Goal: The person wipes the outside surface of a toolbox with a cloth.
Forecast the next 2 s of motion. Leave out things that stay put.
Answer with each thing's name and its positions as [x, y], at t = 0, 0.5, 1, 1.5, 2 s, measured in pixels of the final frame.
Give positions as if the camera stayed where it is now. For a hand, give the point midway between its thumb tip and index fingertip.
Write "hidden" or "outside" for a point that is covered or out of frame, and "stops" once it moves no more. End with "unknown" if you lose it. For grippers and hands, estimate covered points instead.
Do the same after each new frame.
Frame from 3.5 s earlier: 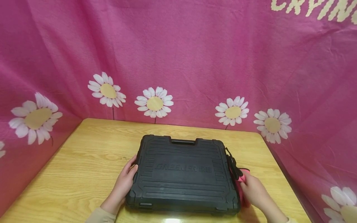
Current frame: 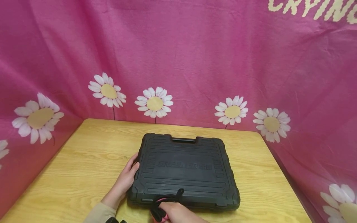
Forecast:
pink cloth with black trim: [162, 209] [149, 209] [143, 209] [136, 209] [150, 208]
right hand: [162, 214] [152, 215] [144, 216] [137, 216] [152, 207]

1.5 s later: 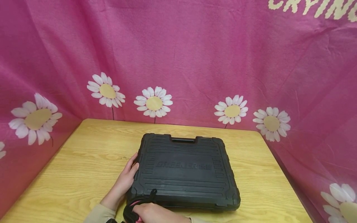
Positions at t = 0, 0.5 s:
pink cloth with black trim: [136, 209] [150, 208]
right hand: [136, 217] [151, 208]

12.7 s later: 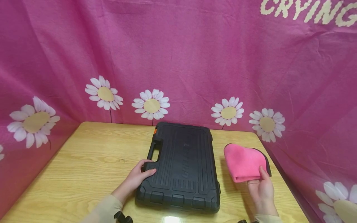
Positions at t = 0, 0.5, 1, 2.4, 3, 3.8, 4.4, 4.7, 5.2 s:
pink cloth with black trim: hidden hidden hidden hidden [198, 199] [165, 197] [148, 196] [148, 197] [160, 198]
left hand: [158, 163] [158, 162] [158, 160] [153, 157] stops

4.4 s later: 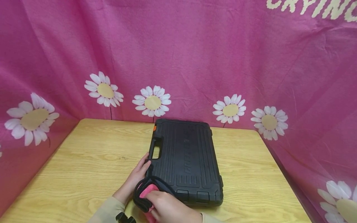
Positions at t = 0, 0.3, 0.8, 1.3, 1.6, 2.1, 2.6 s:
pink cloth with black trim: [150, 195] [149, 196] [161, 196] [181, 197] [192, 198] [205, 198] [208, 197]
right hand: [151, 204] [150, 205] [164, 203] [181, 204] [193, 205] [206, 204] [212, 202]

